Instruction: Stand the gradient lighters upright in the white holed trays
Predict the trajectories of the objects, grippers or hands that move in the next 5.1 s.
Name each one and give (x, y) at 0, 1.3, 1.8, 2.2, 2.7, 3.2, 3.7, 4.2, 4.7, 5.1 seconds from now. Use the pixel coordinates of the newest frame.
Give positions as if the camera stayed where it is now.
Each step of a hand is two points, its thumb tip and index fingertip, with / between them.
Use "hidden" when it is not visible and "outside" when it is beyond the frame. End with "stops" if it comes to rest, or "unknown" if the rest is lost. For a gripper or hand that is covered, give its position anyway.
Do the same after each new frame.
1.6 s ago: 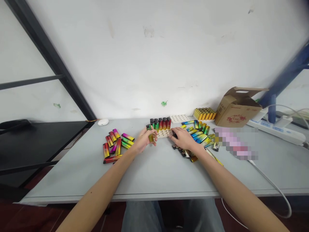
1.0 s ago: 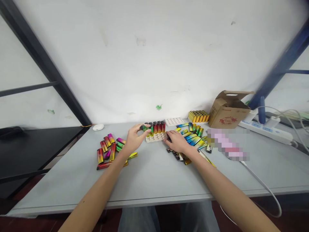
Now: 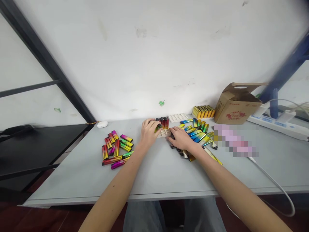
green-gold gradient lighter: (128, 155) (128, 155) (128, 155) (128, 155) (134, 152) (148, 135) (156, 134) (153, 133) (145, 131) (147, 135)
left hand: (161, 128)/(161, 124) (134, 125)/(131, 117) (135, 125)/(131, 117) (134, 125)/(132, 118) (140, 155)/(138, 149) (149, 131)/(145, 127) (154, 134)/(153, 133) (157, 134)/(158, 136) (144, 122)/(146, 131) (148, 125)/(150, 133)

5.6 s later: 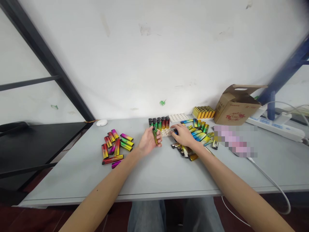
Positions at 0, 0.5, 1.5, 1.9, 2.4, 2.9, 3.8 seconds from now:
green-gold gradient lighter: (155, 136) (157, 136) (156, 136) (160, 141) (166, 127) (165, 128) (164, 125)
left hand: (154, 126)/(157, 134) (157, 130)/(158, 135) (161, 131)/(164, 132) (166, 143)/(171, 144) (156, 132)/(160, 132) (154, 129)/(157, 130) (149, 132)/(153, 131)
right hand: (171, 131)/(171, 129) (172, 132)/(171, 129) (172, 128)/(170, 126) (164, 138)/(160, 133) (171, 123)/(172, 121) (167, 124)/(167, 122) (176, 124)/(173, 117)

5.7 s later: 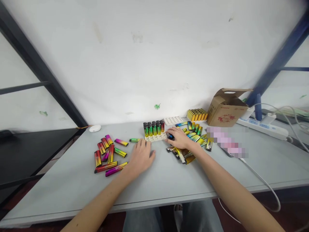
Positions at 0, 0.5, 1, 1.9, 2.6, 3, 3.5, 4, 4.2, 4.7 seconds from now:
green-gold gradient lighter: (135, 140) (136, 139) (138, 133) (136, 131) (144, 137) (148, 140) (148, 141) (150, 138) (154, 139) (164, 126)
left hand: (153, 151)/(151, 145) (139, 139)/(136, 138) (137, 137)/(136, 139) (135, 124)/(140, 132) (145, 128)/(148, 136) (148, 133)/(151, 137) (150, 133)/(152, 138) (155, 134)/(158, 134) (158, 136)/(164, 137) (157, 135)/(162, 137)
right hand: (165, 140)/(166, 134) (165, 139)/(165, 134) (165, 139)/(165, 135) (165, 134)/(165, 136) (165, 134)/(166, 137) (165, 134)/(166, 137) (165, 134)/(166, 137) (166, 131)/(165, 131) (164, 132)/(160, 130) (169, 125)/(168, 123)

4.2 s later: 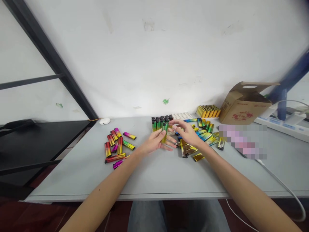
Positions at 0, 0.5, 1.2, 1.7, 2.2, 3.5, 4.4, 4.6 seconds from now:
green-gold gradient lighter: (165, 132) (176, 120) (172, 123) stops
silver-gold gradient lighter: (183, 149) (183, 149) (183, 149) (183, 149) (183, 149) (166, 126) (159, 136) (158, 134)
left hand: (167, 131)/(173, 132) (166, 129)/(170, 132) (169, 144)/(171, 139) (167, 144)/(170, 140) (169, 147)/(170, 135) (167, 133)/(168, 128) (163, 126)/(164, 131) (157, 122)/(163, 132)
right hand: (173, 127)/(169, 124) (180, 119)/(178, 118) (173, 124)/(174, 120) (178, 125)/(176, 120) (181, 132)/(173, 132) (174, 129)/(169, 132) (175, 134)/(173, 131) (175, 132)/(172, 131)

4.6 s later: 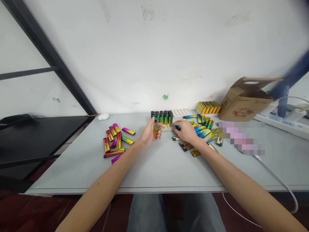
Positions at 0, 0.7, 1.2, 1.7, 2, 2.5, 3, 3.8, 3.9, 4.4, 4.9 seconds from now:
silver-gold gradient lighter: (156, 129) (155, 131) (156, 132) (156, 131) (150, 123) (148, 121) (149, 121) (148, 126) (148, 126) (153, 119) (153, 119)
silver-gold gradient lighter: (177, 139) (177, 139) (177, 139) (177, 139) (177, 139) (177, 139) (177, 139) (177, 139) (177, 139) (180, 140) (172, 129)
left hand: (156, 118)/(162, 128) (156, 124)/(157, 128) (157, 124)/(159, 130) (157, 122)/(159, 128) (153, 118)/(156, 121) (152, 117)/(153, 117) (154, 122)/(153, 118) (152, 125)/(151, 125) (151, 125)/(150, 124) (152, 127)/(148, 118) (161, 130)/(162, 129)
right hand: (174, 128)/(171, 128) (173, 129)/(170, 126) (172, 129)/(170, 127) (171, 130)/(170, 127) (171, 131)/(170, 127) (172, 132)/(170, 127) (172, 131)/(170, 127) (174, 129)/(171, 125) (175, 126)/(172, 123) (178, 144)/(176, 141) (170, 127)/(169, 124)

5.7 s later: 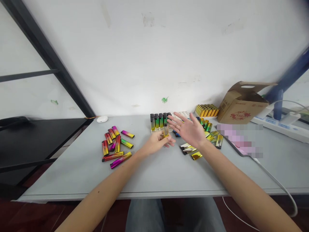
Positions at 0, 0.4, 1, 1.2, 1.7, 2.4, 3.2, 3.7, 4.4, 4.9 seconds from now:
silver-gold gradient lighter: (166, 131) (160, 130) (159, 133) (158, 133) (158, 134) (161, 135) (160, 134) (154, 126) stops
left hand: (173, 137)/(170, 137) (160, 124)/(164, 131) (157, 126)/(159, 134) (156, 127)/(159, 132) (156, 126)/(159, 133) (160, 129)/(161, 135) (158, 127)/(161, 132) (155, 120)/(157, 124) (158, 128)/(157, 122) (157, 127)/(156, 120)
right hand: (189, 113)/(172, 114) (198, 112)/(179, 110) (187, 113)/(178, 119) (186, 114)/(177, 119) (183, 116)/(175, 121) (182, 117)/(174, 122) (181, 117)/(174, 122) (170, 134)/(167, 127) (169, 138)/(166, 131) (169, 138)/(166, 131)

